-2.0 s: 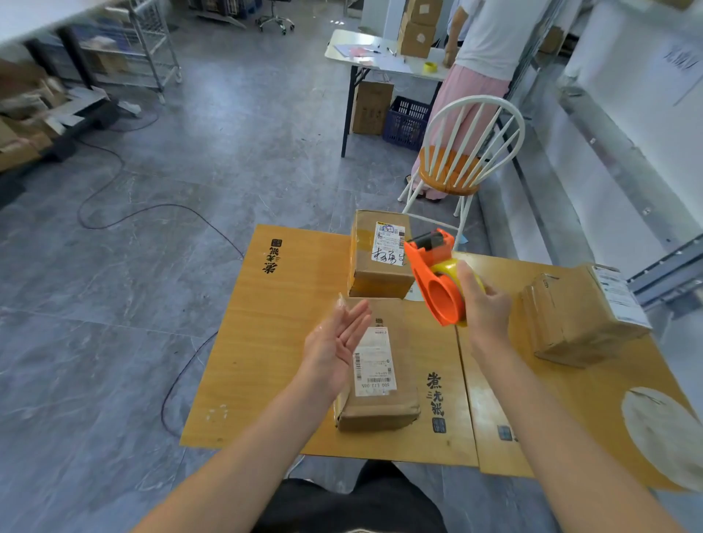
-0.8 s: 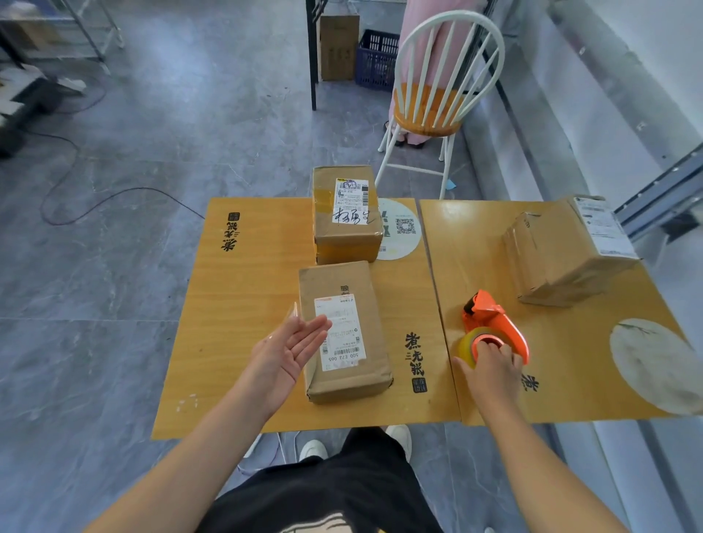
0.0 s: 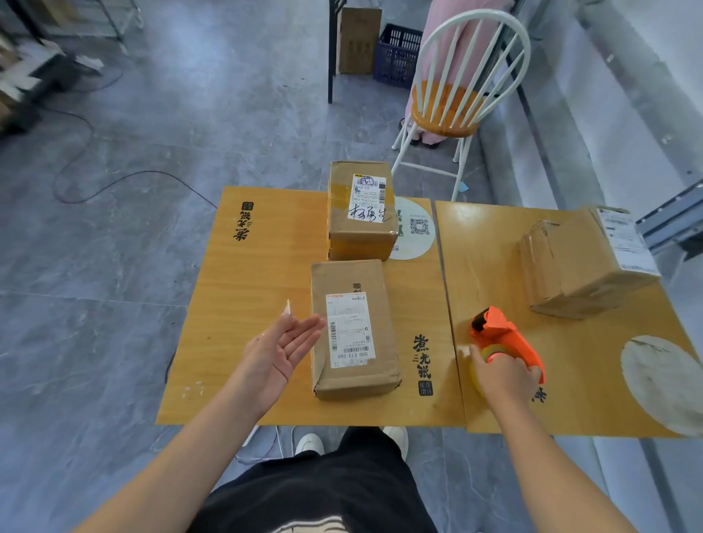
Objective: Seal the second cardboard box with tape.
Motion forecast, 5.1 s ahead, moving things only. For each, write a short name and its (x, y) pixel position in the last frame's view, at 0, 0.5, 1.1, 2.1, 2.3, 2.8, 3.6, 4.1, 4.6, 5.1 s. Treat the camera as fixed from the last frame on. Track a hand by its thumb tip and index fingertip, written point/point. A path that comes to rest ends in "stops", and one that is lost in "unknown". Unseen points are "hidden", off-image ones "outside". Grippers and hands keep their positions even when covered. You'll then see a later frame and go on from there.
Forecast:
strip of clear tape: (288, 308) (288, 303) (284, 306) (353, 365) (362, 392) (345, 349) (335, 310) (355, 326) (321, 361) (317, 357)
left hand: (294, 313)/(301, 322) (294, 306)/(302, 316) (290, 309)/(297, 319) (362, 375)/(364, 374) (368, 400)/(368, 391) (347, 376)/(355, 380) (296, 320)/(301, 302) (345, 375)/(344, 364) (319, 404)/(306, 398) (321, 399)/(304, 399)
right hand: (475, 345)/(486, 386) (475, 355)/(485, 387) (458, 371)/(486, 378) (392, 330)/(378, 355) (340, 357)/(342, 378) (352, 316)/(350, 309) (375, 309)/(375, 303) (362, 295)/(362, 291) (323, 320)/(326, 318) (307, 319)/(311, 315)

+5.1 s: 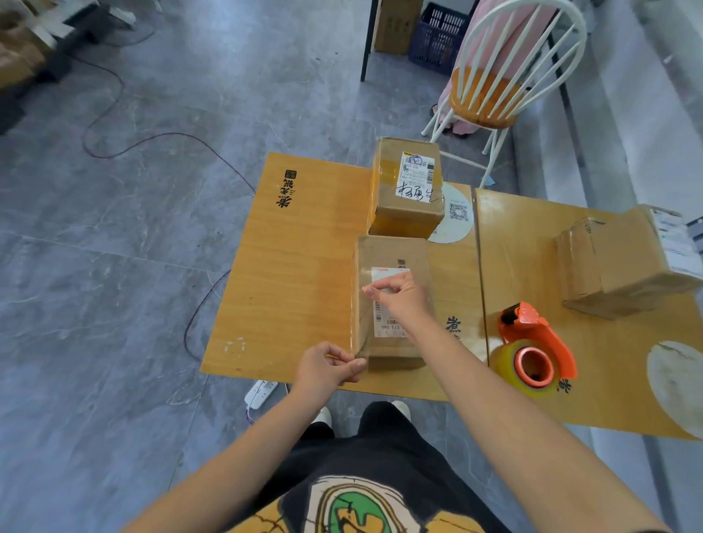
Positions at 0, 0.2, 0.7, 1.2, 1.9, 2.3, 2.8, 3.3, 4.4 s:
flat cardboard box with Algn logo and shipping label: (392, 302) (392, 302) (392, 302) (392, 302) (395, 297) (393, 313) (382, 327) stops
strip of clear tape: (364, 324) (363, 324) (362, 325) (361, 323) (361, 310) hidden hidden hidden hidden
left hand: (365, 364)/(347, 362) (366, 363)/(347, 361) (369, 363)/(351, 360) (370, 363)/(351, 355) (367, 360)/(343, 362) (331, 332)/(327, 349) (329, 269)/(326, 286) (331, 269)/(324, 261) (352, 274)/(358, 281)
right hand: (356, 287)/(361, 283) (359, 288)/(364, 289) (362, 288)/(365, 287) (363, 274)/(385, 248) (358, 255)/(382, 238) (397, 258)/(427, 258) (419, 308)/(446, 305) (417, 308)/(441, 297) (370, 279)/(365, 281)

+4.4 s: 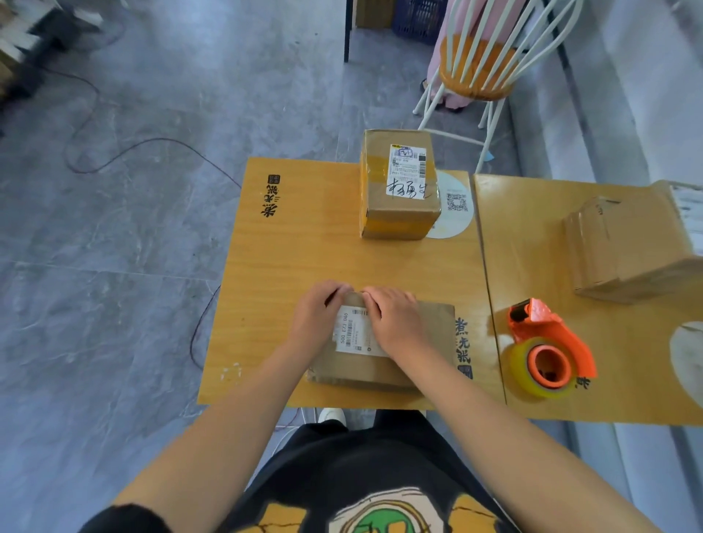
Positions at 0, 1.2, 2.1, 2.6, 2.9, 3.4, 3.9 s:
flat cardboard box with Algn logo and shipping label: (382, 342) (389, 343) (395, 339) (379, 311) (380, 309) (376, 311) (365, 303)
left hand: (346, 288)/(353, 294) (323, 287)/(337, 297) (342, 305)/(335, 324) (332, 315)/(341, 330) (337, 308)/(341, 305) (331, 307)/(341, 307) (314, 309)/(323, 299)
right hand: (366, 293)/(361, 293) (424, 314)/(450, 313) (454, 299)/(463, 326) (422, 292)/(432, 279) (411, 304)/(417, 295) (410, 306)/(411, 320) (398, 307)/(404, 304)

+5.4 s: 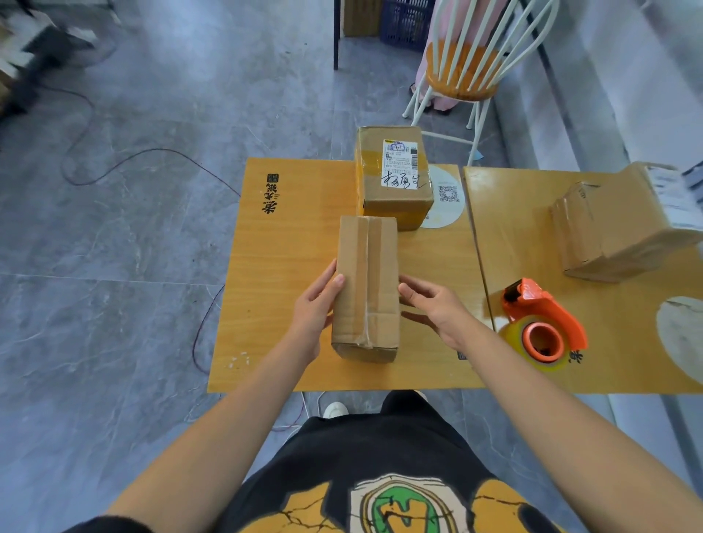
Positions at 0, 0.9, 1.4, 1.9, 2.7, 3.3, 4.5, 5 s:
orange tape dispenser with yellowish tape roll: (542, 325) (542, 325) (542, 325) (542, 325) (557, 306) (510, 266) (469, 275) (463, 277)
flat cardboard box with Algn logo and shipping label: (367, 287) (380, 294) (383, 292) (407, 286) (423, 282) stops
left hand: (344, 276)/(339, 261) (355, 296)/(352, 291) (360, 294)/(353, 292) (383, 280)/(370, 282) (401, 270)/(388, 247) (537, 278)/(511, 254) (465, 287)/(460, 277) (460, 290)/(455, 287)
right hand: (395, 289)/(393, 277) (380, 303)/(398, 295) (389, 299)/(409, 289) (501, 305)/(501, 324) (529, 314)/(551, 340) (509, 253)/(515, 290) (474, 247)/(497, 288) (469, 253)/(489, 294)

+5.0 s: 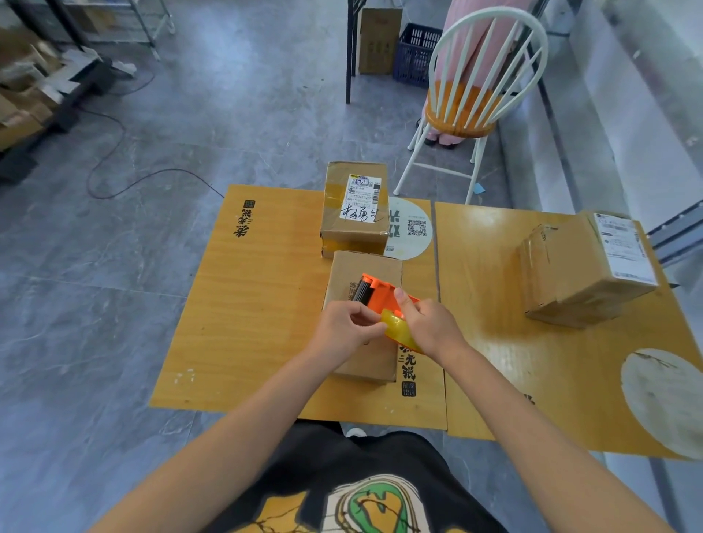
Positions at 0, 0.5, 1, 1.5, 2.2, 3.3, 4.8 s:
orange tape dispenser with yellowish tape roll: (391, 312) (387, 313) (390, 313) (395, 312) (398, 337) (380, 353) (381, 356)
left hand: (384, 325)/(381, 322) (381, 327)/(381, 303) (376, 315)/(375, 314) (382, 317)/(380, 309) (395, 320)/(402, 299) (371, 325)/(370, 325) (361, 326)/(362, 327)
right hand: (398, 289)/(412, 331) (393, 283)/(409, 323) (394, 280)/(410, 318) (401, 272)/(411, 311) (396, 281)/(388, 310) (374, 294)/(377, 320) (372, 306)/(372, 325)

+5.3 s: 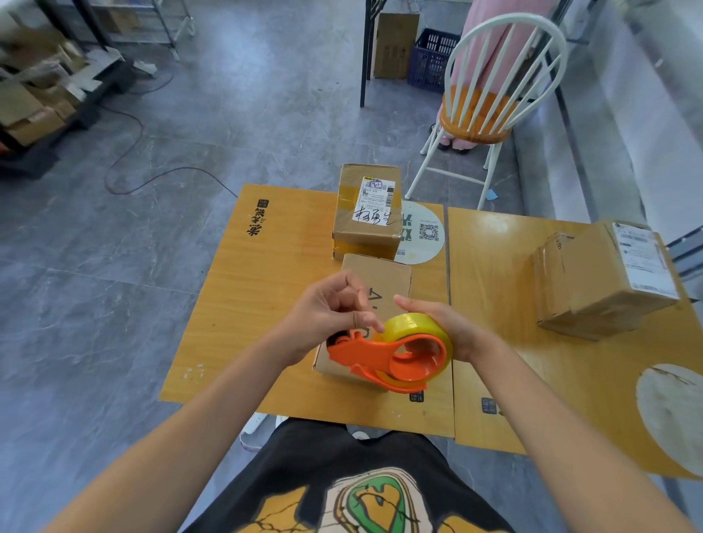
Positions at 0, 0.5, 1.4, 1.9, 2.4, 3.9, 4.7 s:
orange tape dispenser with yellowish tape roll: (392, 353) (394, 335) (395, 339) (413, 328) (416, 334) (399, 337) (419, 345)
left hand: (375, 321)/(365, 306) (397, 304)/(375, 283) (311, 215)/(338, 244) (396, 315)/(385, 318) (417, 312)/(401, 311) (353, 288)/(353, 295) (310, 231)/(311, 235)
right hand: (392, 300)/(400, 331) (397, 306)/(386, 321) (397, 317)/(394, 333) (400, 312)/(412, 333) (403, 317)/(423, 342) (410, 335)/(413, 359) (442, 366)/(445, 374)

